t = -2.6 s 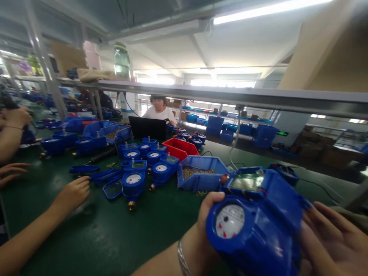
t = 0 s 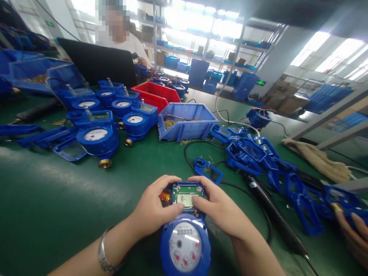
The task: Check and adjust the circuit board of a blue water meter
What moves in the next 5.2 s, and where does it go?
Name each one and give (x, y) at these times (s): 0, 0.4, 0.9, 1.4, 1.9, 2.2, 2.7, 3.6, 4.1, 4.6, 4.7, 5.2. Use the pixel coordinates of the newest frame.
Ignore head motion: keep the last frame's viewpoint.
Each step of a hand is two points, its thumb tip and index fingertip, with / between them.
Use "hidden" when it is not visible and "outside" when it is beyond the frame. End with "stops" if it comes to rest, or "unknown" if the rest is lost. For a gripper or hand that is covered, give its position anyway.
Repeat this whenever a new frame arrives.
blue water meter with exposed circuit board: (184, 225) (184, 225) (185, 226) (186, 226) (186, 226) (190, 228) (200, 235) stops
left hand: (181, 203)/(181, 183) (182, 202)/(182, 183) (183, 203)/(183, 185) (183, 203)/(182, 186) (182, 203)/(183, 185) (185, 205)/(183, 187) (189, 223)/(185, 196) stops
right hand: (194, 199)/(187, 182) (194, 195)/(185, 182) (194, 196)/(185, 182) (195, 198)/(185, 182) (195, 198)/(184, 182) (197, 198)/(198, 179) (201, 200)/(204, 207) (205, 201)/(203, 198) (205, 200)/(204, 200) (206, 200)/(202, 199) (205, 201)/(202, 200) (257, 219)/(244, 193)

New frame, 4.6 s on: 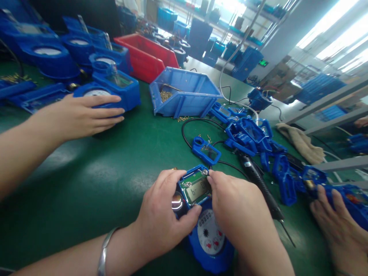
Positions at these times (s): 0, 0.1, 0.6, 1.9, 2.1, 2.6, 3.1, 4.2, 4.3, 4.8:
left hand: (193, 199)/(187, 174) (193, 198)/(187, 174) (193, 199)/(187, 174) (194, 200)/(186, 175) (194, 200)/(186, 175) (195, 200)/(185, 175) (196, 201)/(185, 175) (197, 207)/(187, 177) (199, 211)/(187, 180) (210, 225)/(189, 180)
right hand: (211, 179)/(203, 177) (210, 180)/(204, 178) (258, 195)/(247, 172) (214, 180)/(207, 177) (210, 180)/(206, 174) (215, 182)/(206, 174) (213, 182)/(207, 176) (215, 187)/(210, 186) (214, 189)/(210, 187) (214, 183)/(207, 175)

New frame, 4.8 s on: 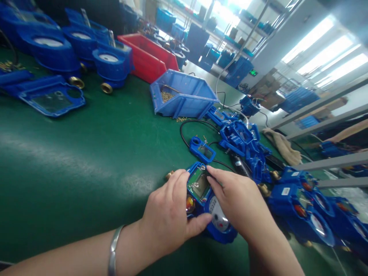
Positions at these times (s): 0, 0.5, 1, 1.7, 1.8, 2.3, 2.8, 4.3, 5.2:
left hand: (209, 210)/(191, 173) (201, 225)/(199, 168) (202, 225)/(199, 167) (205, 225)/(197, 168) (205, 226)/(197, 168) (206, 227)/(198, 169) (208, 228)/(198, 169) (206, 226)/(199, 170) (206, 225)/(198, 170)
right hand: (212, 176)/(206, 170) (213, 187)/(205, 184) (212, 187)/(206, 188) (210, 185)/(205, 185) (209, 185)/(204, 185) (204, 181)/(204, 189) (210, 187)/(206, 184) (206, 184)/(207, 190) (213, 190)/(208, 183)

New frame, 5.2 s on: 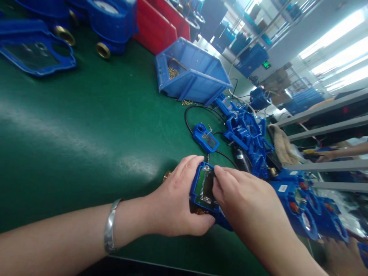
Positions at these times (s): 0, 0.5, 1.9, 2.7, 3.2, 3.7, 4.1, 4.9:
right hand: (218, 180)/(213, 173) (222, 180)/(214, 170) (216, 177)/(211, 165) (218, 171)/(209, 167) (218, 174)/(212, 170) (221, 171)/(212, 171) (221, 177)/(215, 175) (220, 176)/(222, 184)

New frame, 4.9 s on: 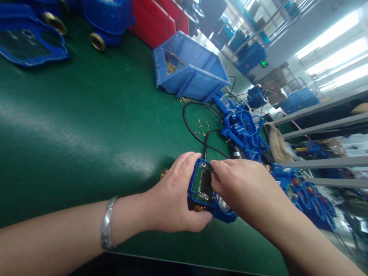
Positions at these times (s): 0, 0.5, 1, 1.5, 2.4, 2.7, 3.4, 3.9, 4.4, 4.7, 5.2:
right hand: (217, 172)/(220, 180) (218, 172)/(210, 164) (216, 172)/(209, 164) (216, 173)/(209, 167) (208, 173)/(206, 163) stops

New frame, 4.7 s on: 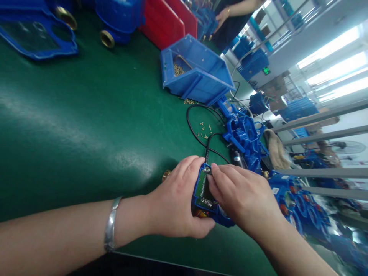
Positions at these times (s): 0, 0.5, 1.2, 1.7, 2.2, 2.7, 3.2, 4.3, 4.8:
blue water meter with exposed circuit board: (215, 198) (215, 197) (214, 197) (215, 197) (214, 199) (214, 198) (216, 198) (217, 208) (218, 200)
left hand: (208, 218)/(204, 161) (210, 218)/(205, 160) (208, 218)/(205, 161) (211, 219)/(204, 159) (208, 231)/(205, 161) (206, 226)/(206, 161) (209, 228)/(205, 160) (208, 237)/(209, 166) (213, 238)/(206, 162)
right hand: (210, 178)/(210, 169) (213, 176)/(210, 168) (211, 173)/(209, 168) (218, 176)/(215, 171) (216, 176)/(214, 176) (222, 183)/(216, 183) (222, 180)/(219, 182) (219, 176)/(219, 182) (222, 181)/(216, 181)

